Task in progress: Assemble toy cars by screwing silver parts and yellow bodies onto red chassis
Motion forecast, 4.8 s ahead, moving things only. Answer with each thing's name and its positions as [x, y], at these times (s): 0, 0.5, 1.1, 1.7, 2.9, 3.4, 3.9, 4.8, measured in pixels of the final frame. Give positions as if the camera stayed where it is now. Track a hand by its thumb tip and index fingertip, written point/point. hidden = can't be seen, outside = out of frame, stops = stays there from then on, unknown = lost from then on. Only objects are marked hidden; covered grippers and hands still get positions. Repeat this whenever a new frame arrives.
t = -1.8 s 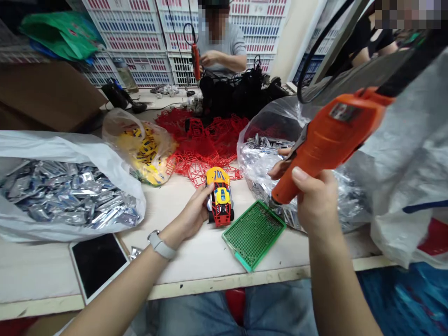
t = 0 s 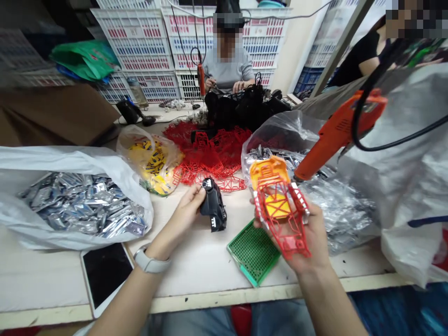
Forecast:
yellow car body with red frame: [277, 203] [268, 227] [254, 239] [257, 250] outside hidden hidden hidden
black toy car base: [214, 204] [215, 214] hidden hidden [227, 215] [227, 215] [227, 215] [235, 209]
left hand: [211, 187]/[206, 198] [215, 193]/[209, 193] [238, 249]/[241, 217] [243, 276]/[242, 233] outside [116, 255]/[133, 240] [197, 192]/[200, 191] [243, 217]/[236, 199]
right hand: [295, 192]/[268, 191] [293, 214]/[260, 219] [280, 225]/[246, 228] [289, 239]/[246, 227] unknown

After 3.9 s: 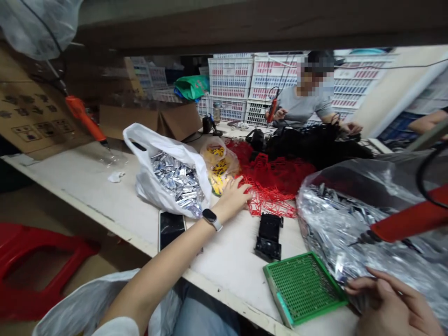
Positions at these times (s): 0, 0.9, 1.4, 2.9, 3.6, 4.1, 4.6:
black toy car base: [270, 235] [279, 234] [273, 209] [276, 226] [288, 250] [286, 219] [278, 225]
red lattice chassis frame: hidden [320, 219] [331, 223] [324, 226] [321, 223] [303, 216] [288, 222]
left hand: [247, 203]/[250, 202] [292, 244]/[286, 224] [289, 205]/[283, 205] [288, 232]/[285, 230] [298, 217]/[289, 210] [302, 218]/[281, 201] [289, 207]/[270, 197]
right hand: [370, 273]/[370, 272] [307, 225]/[320, 205] [323, 226]/[335, 209] [329, 224]/[329, 212] [306, 231]/[336, 206] [294, 227]/[309, 205] [292, 228]/[303, 208]

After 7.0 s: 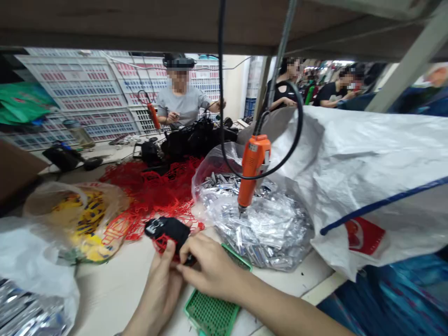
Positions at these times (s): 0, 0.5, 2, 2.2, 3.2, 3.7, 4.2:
black toy car base: [170, 235] [168, 239] [185, 256] [189, 264] [191, 251] [187, 247] [184, 245]
red lattice chassis frame: [167, 245] [162, 245] [176, 259] [181, 264] [180, 252] [174, 248] [171, 247]
silver side panel: hidden hidden [243, 234] [205, 256] [195, 258] [189, 249] [186, 244]
left hand: [177, 240]/[178, 235] [179, 234]/[175, 229] [174, 238]/[191, 236] [173, 241]/[198, 239] [200, 266]/[186, 228] [190, 248]/[177, 227] [187, 245]/[173, 226]
right hand: [179, 267]/[182, 265] [188, 259]/[185, 262] [253, 232]/[247, 228] [228, 248]/[209, 246] [209, 261]/[191, 260] unknown

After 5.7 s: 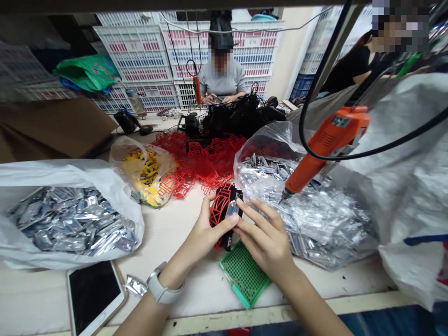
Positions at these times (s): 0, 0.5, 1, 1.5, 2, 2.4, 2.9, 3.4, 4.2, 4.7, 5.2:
orange electric screwdriver: [326, 147] [326, 147] [326, 147] [326, 147] [326, 147] [329, 150] [326, 216] [316, 219] [310, 219] [287, 228] [261, 215]
black toy car base: [230, 217] [233, 220] [232, 216] [231, 215] [234, 216] [220, 218] [214, 229] [217, 229] [222, 234] stops
red lattice chassis frame: [220, 213] [224, 218] [223, 212] [222, 213] [223, 214] [210, 216] [205, 227] [208, 226] [212, 232] stops
silver side panel: [233, 212] [231, 218] [230, 223] [236, 219] [234, 215] [215, 216] [211, 225] [212, 226] [220, 231] stops
left hand: [236, 214]/[224, 198] [230, 204]/[227, 202] [230, 203]/[225, 202] [229, 203]/[223, 200] [239, 218]/[225, 198] [222, 210]/[216, 198] [219, 224]/[214, 213] [218, 221]/[208, 196] [227, 228]/[211, 208] [225, 228]/[212, 201] [226, 227]/[213, 200]
right hand: [241, 227]/[232, 220] [237, 229]/[234, 219] [229, 233]/[232, 215] [235, 232]/[238, 210] [250, 231]/[234, 221] [353, 163]/[299, 160] [274, 231]/[272, 217] [275, 226]/[277, 218] [272, 227]/[275, 219] [307, 212]/[301, 213] [264, 206]/[272, 199]

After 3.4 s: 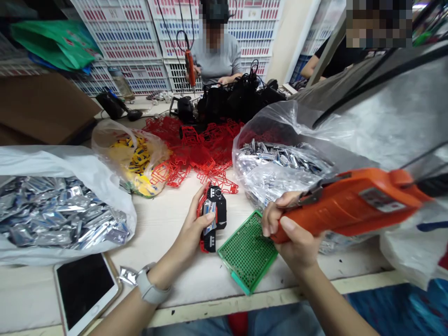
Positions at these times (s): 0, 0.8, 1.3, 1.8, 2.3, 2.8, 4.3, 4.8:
orange electric screwdriver: [343, 205] [333, 206] [357, 222] [328, 199] [325, 195] [315, 180] [335, 184] [305, 189]
black toy car base: [214, 217] [220, 223] [220, 222] [220, 222] [220, 222] [220, 222] [235, 240] [241, 242]
red lattice chassis frame: [204, 216] [209, 221] [209, 220] [209, 221] [209, 220] [209, 221] [232, 250] [237, 255]
silver side panel: [209, 215] [218, 220] [218, 219] [219, 219] [219, 220] [219, 220] hidden hidden
left hand: [215, 210]/[204, 184] [225, 217]/[208, 197] [224, 216]/[209, 189] [224, 216]/[210, 189] [224, 216]/[209, 188] [225, 220]/[211, 188] [223, 255]/[234, 220] [227, 253]/[241, 221]
right hand: [279, 214]/[282, 206] [275, 215]/[278, 206] [325, 197]/[318, 199] [271, 192]/[281, 184] [270, 194]/[274, 181] [274, 186]/[274, 175] [336, 178]/[319, 167] [331, 165]/[305, 169]

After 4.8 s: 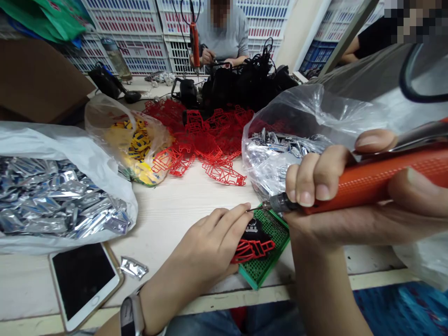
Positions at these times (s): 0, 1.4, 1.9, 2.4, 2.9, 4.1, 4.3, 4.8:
orange electric screwdriver: [382, 182] hidden hidden hidden hidden [394, 210] [410, 220] [373, 200]
black toy car base: [252, 237] [222, 225] [225, 227] [222, 223] [223, 228] [223, 213] stops
red lattice chassis frame: [249, 250] [207, 226] [208, 229] [207, 226] [209, 228] [212, 214] stops
left hand: [236, 248]/[253, 215] [226, 211]/[214, 181] [226, 211]/[220, 187] [227, 212]/[216, 188] [230, 219]/[220, 191] [229, 204]/[209, 184] [227, 201]/[208, 184] [226, 201]/[208, 185]

